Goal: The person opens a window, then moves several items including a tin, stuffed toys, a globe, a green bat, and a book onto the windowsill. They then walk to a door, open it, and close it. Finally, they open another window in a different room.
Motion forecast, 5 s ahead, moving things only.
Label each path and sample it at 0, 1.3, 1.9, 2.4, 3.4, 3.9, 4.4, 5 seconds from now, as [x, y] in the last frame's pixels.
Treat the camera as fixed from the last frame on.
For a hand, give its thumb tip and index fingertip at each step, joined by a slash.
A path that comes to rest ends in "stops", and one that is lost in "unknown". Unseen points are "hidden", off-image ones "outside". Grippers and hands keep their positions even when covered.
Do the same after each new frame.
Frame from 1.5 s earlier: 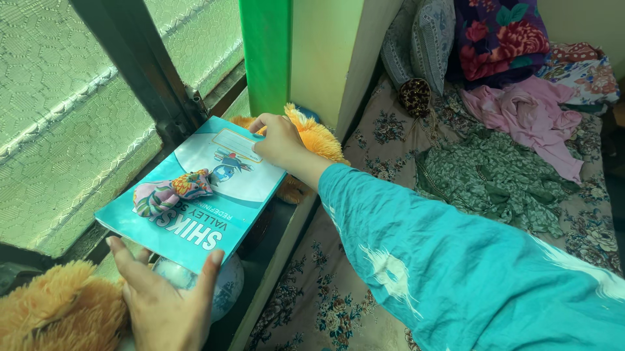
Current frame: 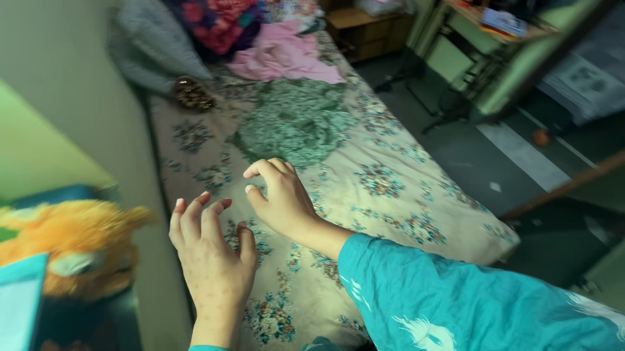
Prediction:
dark brown wooden door: [564, 232] [564, 232] [564, 232] outside outside outside stops
left hand: [242, 226]/[225, 202] [570, 155]/[566, 138] outside outside outside outside outside outside
right hand: [249, 188]/[249, 175] [597, 131]/[595, 122] outside outside outside outside outside outside

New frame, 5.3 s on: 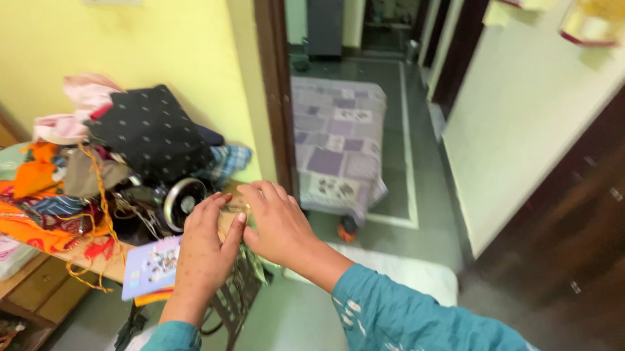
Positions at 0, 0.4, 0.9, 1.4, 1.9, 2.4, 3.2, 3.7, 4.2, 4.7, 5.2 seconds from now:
left hand: [240, 219]/[227, 198] [195, 139]/[181, 126] [129, 39]/[104, 15] outside outside outside outside [616, 54]/outside outside unknown
right hand: [246, 227]/[243, 189] [197, 141]/[184, 113] [138, 57]/[120, 20] [152, 11]/outside [138, 7]/outside [145, 6]/outside [339, 14]/outside [605, 59]/outside unknown

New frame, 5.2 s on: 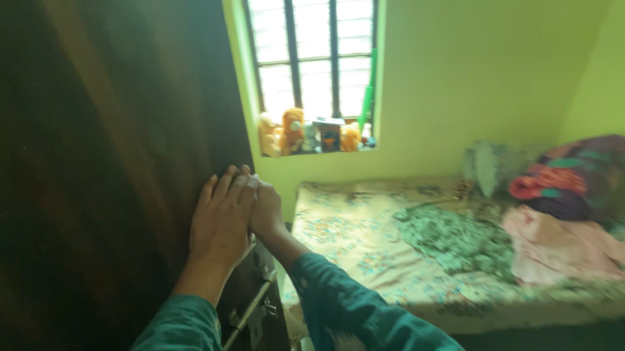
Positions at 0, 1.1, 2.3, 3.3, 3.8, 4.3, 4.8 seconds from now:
dark brown wooden door: [122, 171] [311, 205] hidden hidden hidden hidden hidden
left hand: [248, 230]/[254, 175] [451, 330]/[467, 231] unknown
right hand: [245, 183]/[243, 183] [439, 224]/[432, 203] unknown

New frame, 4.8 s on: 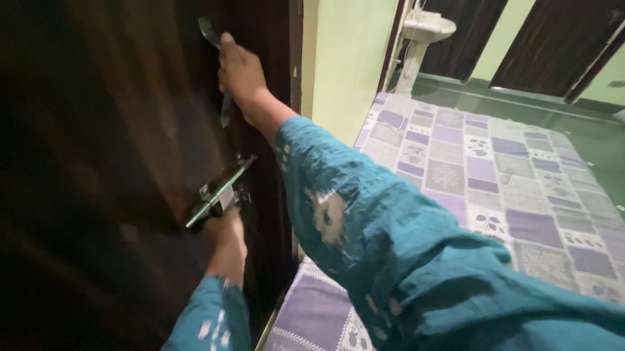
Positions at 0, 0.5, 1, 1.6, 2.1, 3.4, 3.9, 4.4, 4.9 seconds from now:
dark brown wooden door: [122, 175] [138, 153] [161, 131] [173, 118] [181, 116] [211, 140] [211, 140] hidden hidden
metal sliding door bolt: [220, 195] [224, 195] [227, 200] [229, 199] [229, 199] [233, 196] hidden hidden hidden
left hand: [236, 208]/[221, 220] [250, 187]/[266, 187] [249, 181]/[264, 197] [251, 181]/[264, 197] [252, 181]/[269, 193] [274, 223]/[306, 234] [387, 233]/[409, 250] outside outside
right hand: [225, 34]/[225, 63] [224, 39]/[224, 68] [224, 39]/[219, 71] [225, 38]/[219, 65] [225, 39]/[217, 70] [234, 69]/[231, 84] [414, 236]/[407, 232] outside unknown

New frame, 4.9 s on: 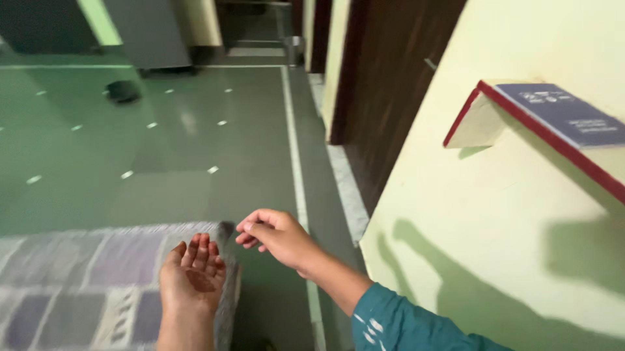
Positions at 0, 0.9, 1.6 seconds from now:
left hand: [180, 245]/[196, 239] [284, 73]/[292, 74] [402, 28]/[405, 33]
right hand: [248, 224]/[240, 231] [318, 52]/[311, 56] [390, 43]/[409, 27]

